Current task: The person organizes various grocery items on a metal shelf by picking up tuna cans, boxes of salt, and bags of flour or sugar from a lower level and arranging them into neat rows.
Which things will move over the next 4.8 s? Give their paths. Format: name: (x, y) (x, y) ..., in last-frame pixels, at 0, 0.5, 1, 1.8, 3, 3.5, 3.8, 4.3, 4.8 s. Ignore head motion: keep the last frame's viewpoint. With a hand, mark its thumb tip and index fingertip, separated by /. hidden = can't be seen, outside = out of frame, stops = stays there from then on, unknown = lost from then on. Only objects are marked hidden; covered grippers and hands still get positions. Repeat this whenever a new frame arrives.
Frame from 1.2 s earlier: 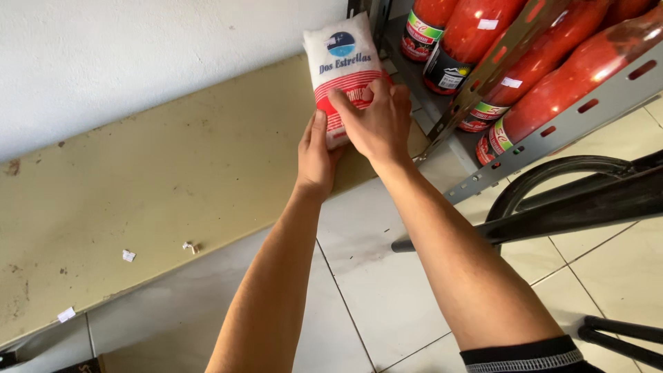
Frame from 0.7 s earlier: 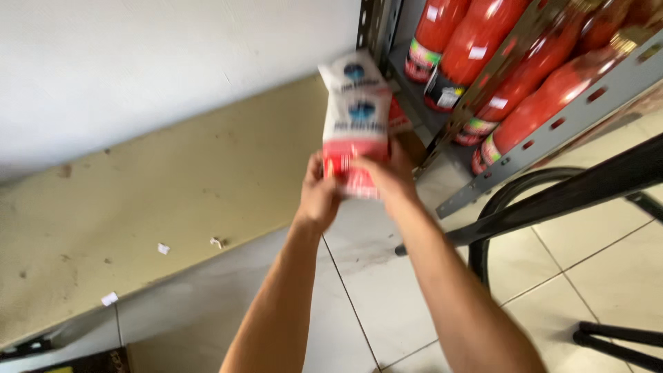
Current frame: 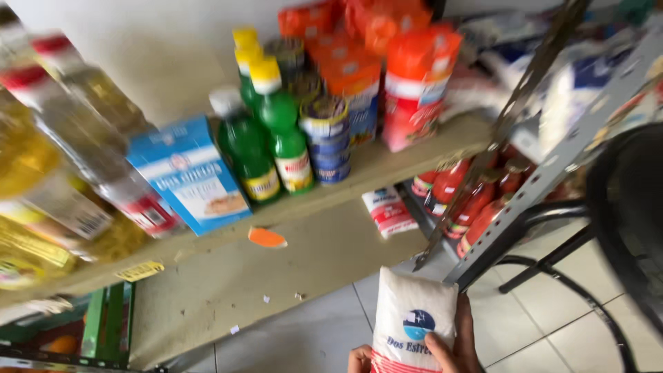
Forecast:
white and red Dos Estrellas salt bag: (412, 334) (560, 50) outside (445, 45) (448, 41) (447, 33) (443, 37) (483, 29) (483, 29)
left hand: (390, 355)/(384, 355) (505, 160)/(457, 116) (447, 190)/(422, 157) (440, 197)/(418, 154) (445, 198)/(421, 156) (445, 195)/(422, 157) (445, 196)/(419, 148) (415, 202)/(416, 157) (370, 287)/(366, 259)
right hand: (428, 335)/(456, 287) outside outside outside/(434, 17) (417, 37)/outside outside outside/(420, 20) (478, 211)/(443, 226) (391, 249)/(402, 238)

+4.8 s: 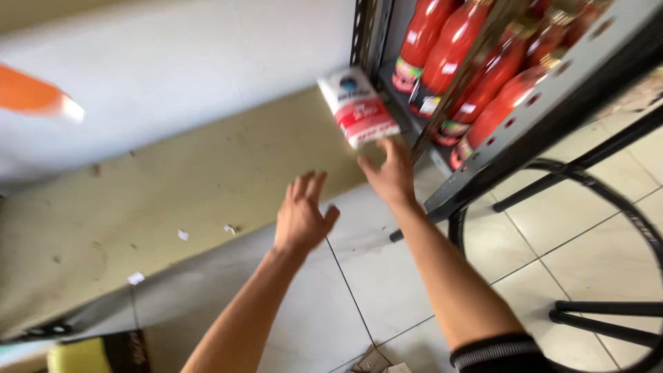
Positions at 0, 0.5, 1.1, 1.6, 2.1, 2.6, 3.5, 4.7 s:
white and red Dos Estrellas salt bag: (358, 106) (353, 107) (347, 178) (347, 325) outside hidden hidden outside
left hand: (330, 212)/(324, 173) (342, 192)/(323, 165) (333, 187)/(320, 189) (341, 318)/(330, 278) outside/(357, 284) unknown
right hand: (361, 158)/(378, 143) (341, 146)/(372, 108) (343, 204)/(356, 187) (402, 294)/(389, 267) (436, 294)/(417, 249) unknown

